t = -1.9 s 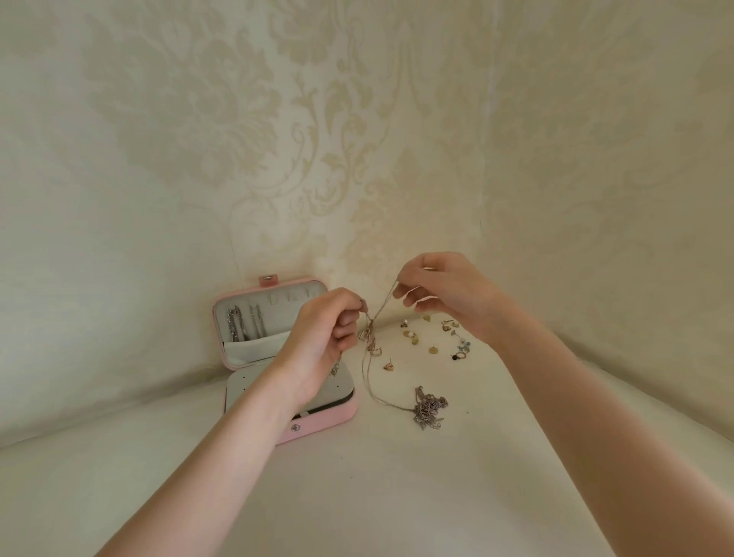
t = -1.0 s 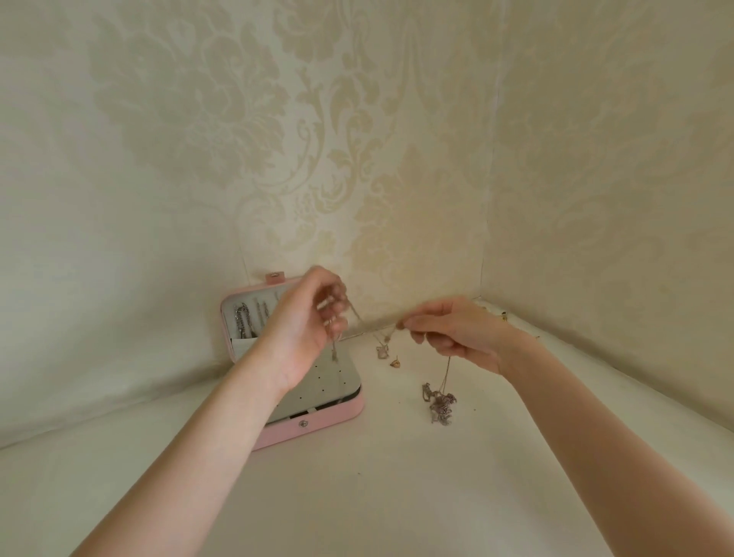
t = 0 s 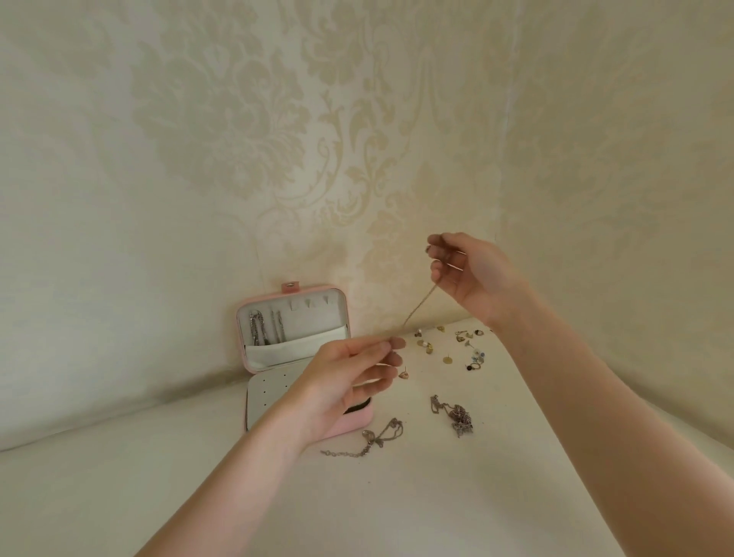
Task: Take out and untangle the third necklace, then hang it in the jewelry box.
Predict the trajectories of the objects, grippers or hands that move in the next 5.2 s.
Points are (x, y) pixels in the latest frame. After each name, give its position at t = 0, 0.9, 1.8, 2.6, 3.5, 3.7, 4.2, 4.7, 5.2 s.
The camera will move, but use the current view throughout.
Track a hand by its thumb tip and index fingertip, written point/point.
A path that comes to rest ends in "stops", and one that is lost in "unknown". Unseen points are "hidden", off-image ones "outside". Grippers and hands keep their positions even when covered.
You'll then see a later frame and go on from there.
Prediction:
thin rose-gold necklace: (420, 304) (369, 305) (341, 328) (290, 284) (282, 274) (287, 272) (284, 292) (307, 307) (296, 299)
left hand: (391, 347)/(407, 347) (329, 230)/(332, 251) (315, 219)/(308, 249) (297, 276)/(299, 279) (288, 297)/(287, 310) (282, 291)/(295, 284) (281, 323)/(288, 324) (287, 301)/(294, 319) (284, 298)/(281, 322)
right hand: (437, 239)/(426, 242) (411, 384)/(411, 384) (322, 276)/(319, 279) (275, 199)/(273, 200) (282, 220)/(279, 224) (280, 212)/(277, 216) (292, 241)/(285, 245) (312, 315)/(323, 310) (305, 290)/(320, 311)

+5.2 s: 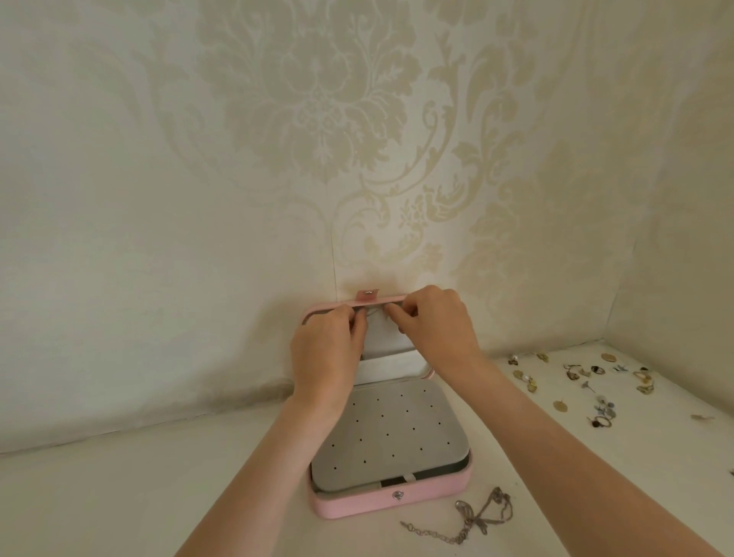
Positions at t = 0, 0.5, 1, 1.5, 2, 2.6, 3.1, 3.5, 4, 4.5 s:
thin rose-gold necklace: (374, 310) (370, 310) (380, 334) (365, 333) stops
silver pendant necklace: (470, 518) (470, 518) (470, 518) (470, 518) (470, 518) (470, 518) (470, 518) (464, 526) (503, 518) (499, 452)
left hand: (359, 307)/(354, 336) (351, 310)/(341, 336) (367, 334)/(374, 325) (353, 318)/(353, 320) (355, 320)/(350, 329) (364, 359)/(358, 350) (399, 376)/(402, 361) (476, 489)/(488, 481) (477, 502)/(487, 483) (457, 392)/(472, 411)
right hand: (385, 299)/(402, 327) (386, 303)/(407, 331) (380, 342)/(398, 359) (374, 308)/(384, 329) (381, 322)/(392, 344) (368, 331)/(367, 337) (424, 378)/(423, 388) (479, 523)/(478, 514) (505, 512)/(510, 520) (519, 458)/(516, 459)

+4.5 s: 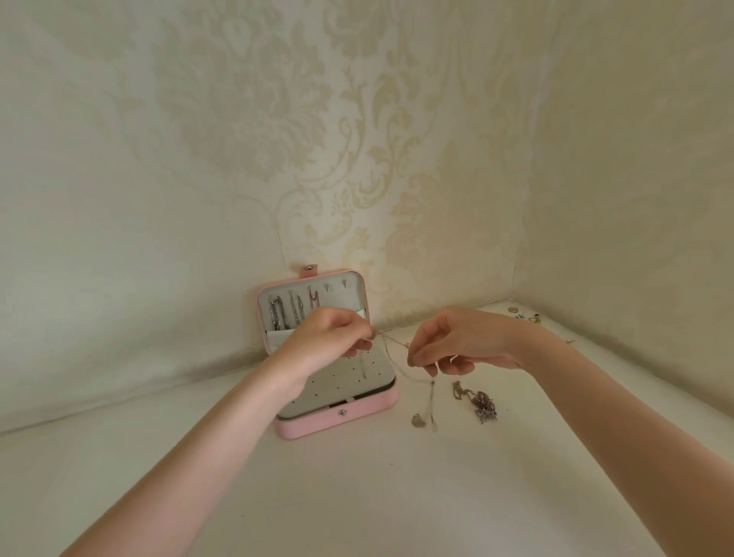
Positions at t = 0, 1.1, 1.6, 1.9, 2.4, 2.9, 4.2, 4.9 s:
silver pendant necklace: (401, 365) (382, 294) (444, 412) (452, 414) (455, 410) (450, 413) (452, 418) (450, 421)
left hand: (370, 327)/(380, 337) (363, 227)/(369, 240) (428, 389)/(436, 390) (449, 391)/(457, 390) (453, 383)/(459, 383) (452, 386)/(454, 386) (453, 396)/(455, 396) (456, 401)/(451, 399)
right hand: (415, 367)/(413, 368) (397, 357)/(388, 356) (451, 391)/(442, 389) (456, 395)/(451, 382) (458, 384)/(452, 374) (450, 380)/(447, 365) (453, 397)/(450, 372) (452, 397)/(441, 364)

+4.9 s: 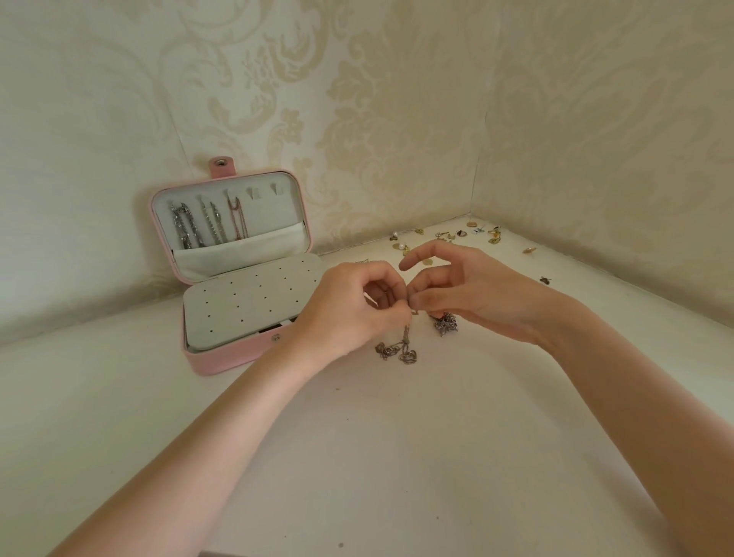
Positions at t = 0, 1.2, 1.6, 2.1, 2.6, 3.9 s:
silver pendant necklace: (406, 333) (398, 316) (402, 324) (402, 326) (404, 331) (391, 300)
left hand: (414, 311)/(408, 307) (397, 270)/(399, 271) (399, 282)/(403, 285) (404, 282)/(401, 277) (411, 293)/(397, 265) (382, 257)/(376, 238)
right hand: (409, 306)/(395, 271) (402, 271)/(401, 243) (403, 289)/(401, 253) (395, 287)/(410, 276) (399, 285)/(413, 255) (405, 257)/(421, 234)

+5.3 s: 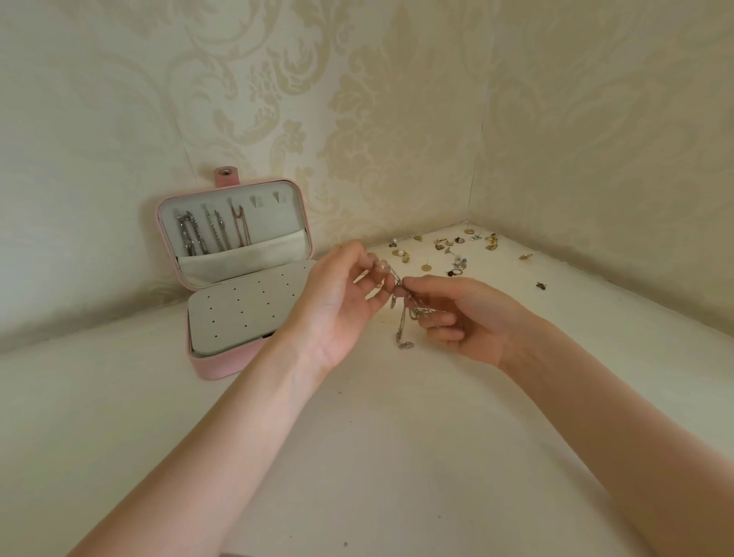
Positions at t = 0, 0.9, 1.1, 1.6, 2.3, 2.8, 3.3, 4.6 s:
silver pendant necklace: (404, 307) (408, 306) (381, 318) (340, 362) (319, 271) (254, 228) (266, 176) (258, 178)
left hand: (375, 262)/(367, 254) (338, 240)/(366, 290) (311, 223)/(365, 278) (308, 187)/(353, 248) (276, 144)/(296, 114) (246, 90)/(262, 85) (274, 145)/(289, 151) (247, 203)/(252, 215)
right hand: (400, 286)/(393, 295) (428, 268)/(428, 285) (396, 291)/(399, 308) (333, 296)/(325, 297) (371, 286)/(366, 297) (254, 143)/(249, 158) (248, 16)/(237, 28) (266, 122)/(271, 129)

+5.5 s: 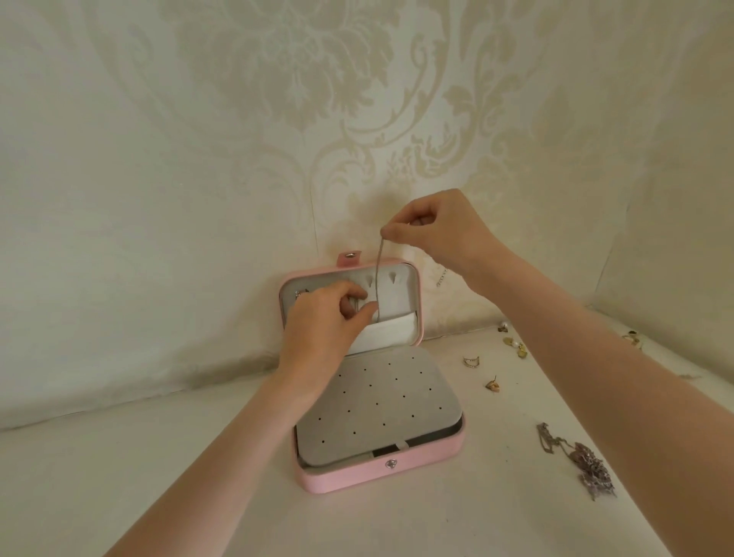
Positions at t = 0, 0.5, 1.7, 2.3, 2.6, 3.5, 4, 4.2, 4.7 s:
silver pendant necklace: (378, 276) (381, 270) (380, 291) (370, 299) (371, 297) (379, 297) (376, 313) (377, 314) (376, 308)
left hand: (374, 299)/(367, 293) (359, 276)/(371, 291) (397, 297)/(386, 269) (366, 287)/(371, 289) (359, 275)/(356, 289) (364, 329)/(359, 325) stops
right hand: (382, 230)/(386, 236) (393, 253)/(405, 257) (381, 302)/(387, 313) (377, 276)/(383, 284) (378, 264)/(390, 274) (397, 268)/(392, 269) (380, 282)/(374, 285) (400, 297)/(395, 303) (374, 323)/(379, 327)

